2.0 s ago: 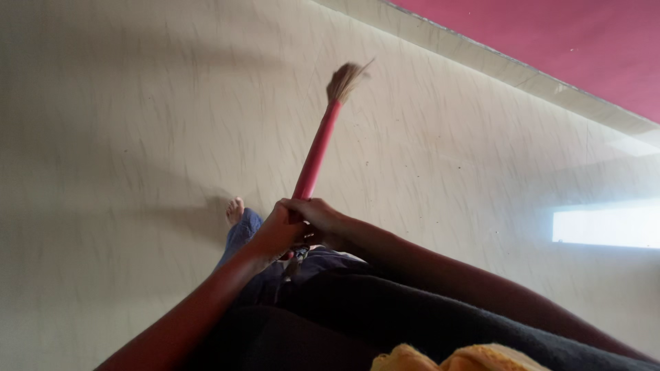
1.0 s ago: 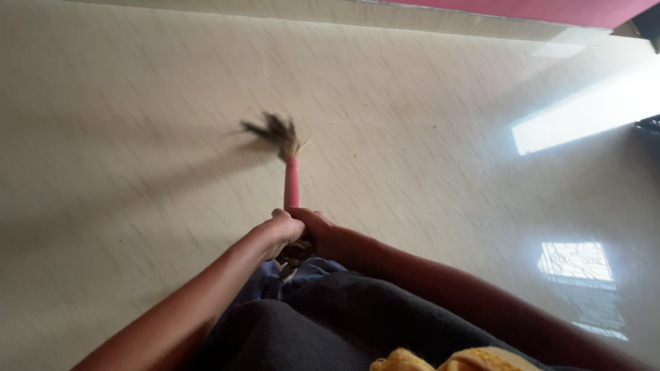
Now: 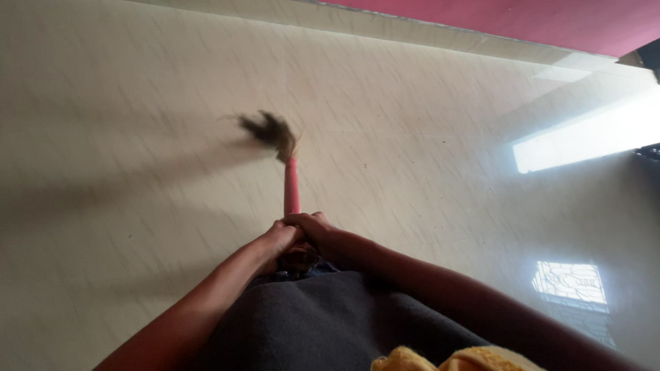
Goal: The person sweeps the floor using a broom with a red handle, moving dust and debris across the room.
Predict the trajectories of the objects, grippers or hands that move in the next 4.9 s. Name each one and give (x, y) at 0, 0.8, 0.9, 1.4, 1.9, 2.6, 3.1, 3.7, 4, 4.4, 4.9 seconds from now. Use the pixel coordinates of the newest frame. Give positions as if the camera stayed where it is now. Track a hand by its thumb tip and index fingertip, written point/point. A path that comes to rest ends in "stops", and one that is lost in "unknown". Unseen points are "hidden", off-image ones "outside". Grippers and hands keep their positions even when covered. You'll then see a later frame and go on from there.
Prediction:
grass broom with red handle: (292, 180) (222, 101) (237, 98) (310, 48) outside (267, 0) outside outside outside outside (343, 38)
left hand: (307, 234)/(313, 241) (276, 124)/(280, 132) (280, 117)/(289, 122) (303, 84)/(297, 88) (286, 32)/(280, 41) (269, 42)/(261, 55) outside outside/(272, 1) outside outside outside
right hand: (285, 227)/(281, 224) (246, 128)/(252, 143) (256, 119)/(258, 134) (298, 62)/(283, 74) (262, 63)/(258, 54) (246, 19)/(241, 26) outside/(252, 9) outside outside (371, 0)/(367, 18) (367, 69)/(363, 81)

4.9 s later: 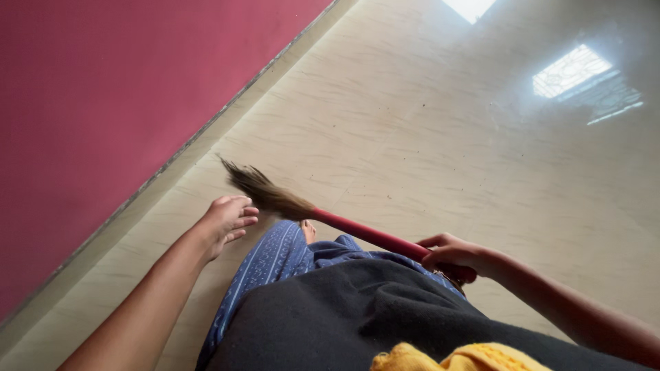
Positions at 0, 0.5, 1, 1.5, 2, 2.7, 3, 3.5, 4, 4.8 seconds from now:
grass broom with red handle: (351, 228) (402, 181) (305, 211) (373, 134) (312, 131) (314, 87) (250, 96) (286, 117) (314, 208) (318, 99)
left hand: (250, 200)/(252, 203) (269, 190)/(272, 193) (273, 172)/(278, 176) (265, 177)/(267, 175) (325, 163)/(329, 167) (329, 153)/(315, 171) (295, 128)/(285, 165) (260, 159)/(247, 154) (273, 228)/(292, 208) (271, 152)/(279, 135)
right hand: (422, 266)/(409, 252) (454, 272)/(456, 237) (372, 242)/(353, 217) (386, 172)/(386, 171) (346, 161)/(340, 168) (295, 153)/(310, 148) (266, 148)/(272, 147) (244, 130)/(250, 158) (299, 186)/(282, 184) (293, 128)/(292, 135)

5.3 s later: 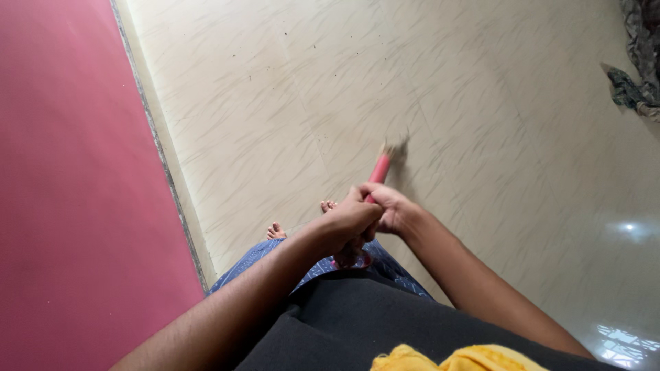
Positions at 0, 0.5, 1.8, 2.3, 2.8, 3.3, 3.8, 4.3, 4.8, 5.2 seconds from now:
grass broom with red handle: (378, 175) (287, 159) (419, 151) (489, 93) (513, 220) (449, 125) (432, 34) (495, 121) (445, 66) (466, 4)
left hand: (377, 209)/(363, 185) (312, 200)/(290, 189) (436, 194)/(424, 181) (501, 169)/(456, 146) (521, 219)/(510, 225) (461, 152)/(456, 140) (476, 100)/(469, 111) (486, 121)/(480, 126) (468, 96)/(463, 100) (511, 68)/(503, 78)
right hand: (355, 185)/(348, 197) (280, 179)/(281, 193) (403, 176)/(401, 183) (471, 136)/(468, 138) (473, 207)/(468, 214) (418, 150)/(416, 157) (429, 82)/(426, 77) (459, 124)/(455, 132) (420, 98)/(421, 103) (462, 49)/(455, 48)

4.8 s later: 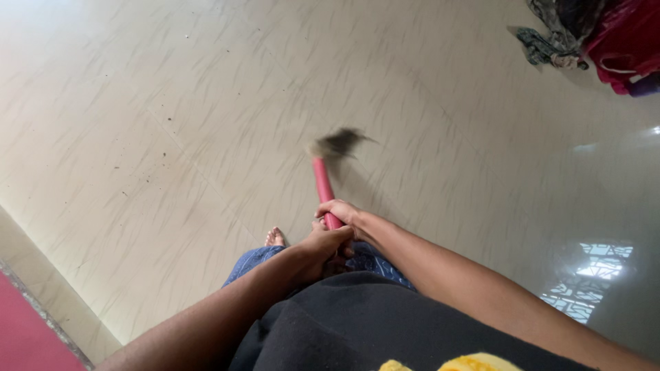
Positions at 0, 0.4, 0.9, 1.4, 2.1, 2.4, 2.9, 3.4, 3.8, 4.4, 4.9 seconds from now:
grass broom with red handle: (324, 183) (317, 125) (451, 167) (386, 118) (417, 83) (414, 140) (317, 103) (397, 39) (408, 115) (319, 3) (423, 4)
left hand: (352, 234)/(347, 243) (386, 197)/(381, 209) (446, 178)/(447, 179) (412, 143)/(416, 146) (448, 126)/(447, 129) (432, 150)/(436, 156) (392, 116)/(396, 125) (416, 90)/(411, 91) (412, 122)/(408, 129) (382, 41)/(379, 45) (431, 30)/(426, 35)
right hand: (314, 212)/(317, 216) (332, 171)/(329, 158) (421, 171)/(418, 180) (375, 145)/(376, 151) (405, 116)/(405, 111) (396, 157)/(399, 163) (335, 131)/(318, 125) (382, 76)/(385, 73) (390, 127)/(387, 132) (335, 41)/(331, 40) (406, 32)/(408, 37)

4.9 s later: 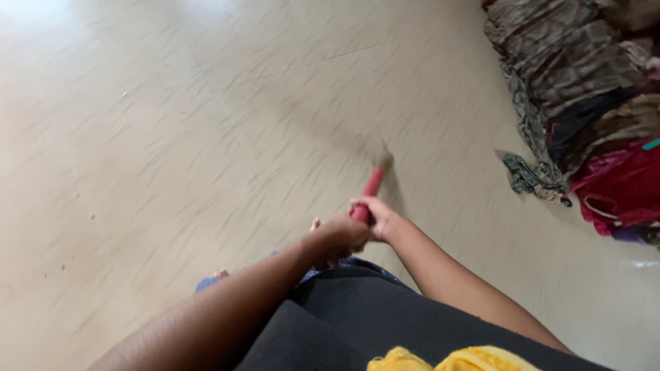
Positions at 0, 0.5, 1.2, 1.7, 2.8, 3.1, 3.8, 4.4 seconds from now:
grass broom with red handle: (371, 189) (372, 182) (360, 105) (398, 143) (387, 84) (378, 112) (336, 3) (420, 86)
left hand: (367, 234)/(361, 238) (369, 195)/(378, 191) (411, 159)/(409, 162) (393, 165)/(387, 171) (392, 124)/(387, 128) (379, 128)/(376, 131) (384, 60)/(378, 66) (423, 91)/(423, 92)
right hand: (354, 202)/(356, 209) (357, 201)/(358, 207) (358, 133)/(361, 138) (368, 156)/(368, 163) (373, 106)/(375, 114) (360, 125)/(358, 130) (343, 48)/(345, 51) (398, 99)/(399, 105)

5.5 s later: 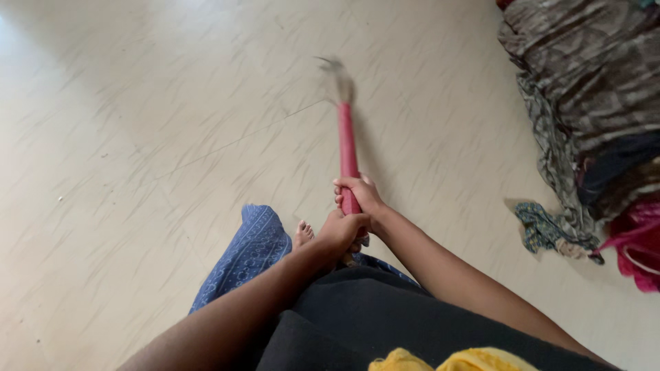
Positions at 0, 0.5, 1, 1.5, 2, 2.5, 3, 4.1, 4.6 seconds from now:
grass broom with red handle: (348, 146) (381, 200) (240, 91) (233, 46) (390, 42) (349, 15) outside (446, 22) outside
left hand: (367, 219)/(363, 226) (359, 199)/(357, 208) (287, 123)/(283, 131) (301, 95)/(300, 113) (372, 52)/(368, 66) (374, 33)/(378, 42) (351, 0)/(354, 9) outside outside
right hand: (336, 180)/(342, 180) (350, 193)/(341, 200) (251, 128)/(256, 131) (249, 86)/(251, 82) (371, 68)/(373, 71) (346, 51)/(349, 59) (295, 10)/(275, 7) (454, 36)/(451, 40) outside

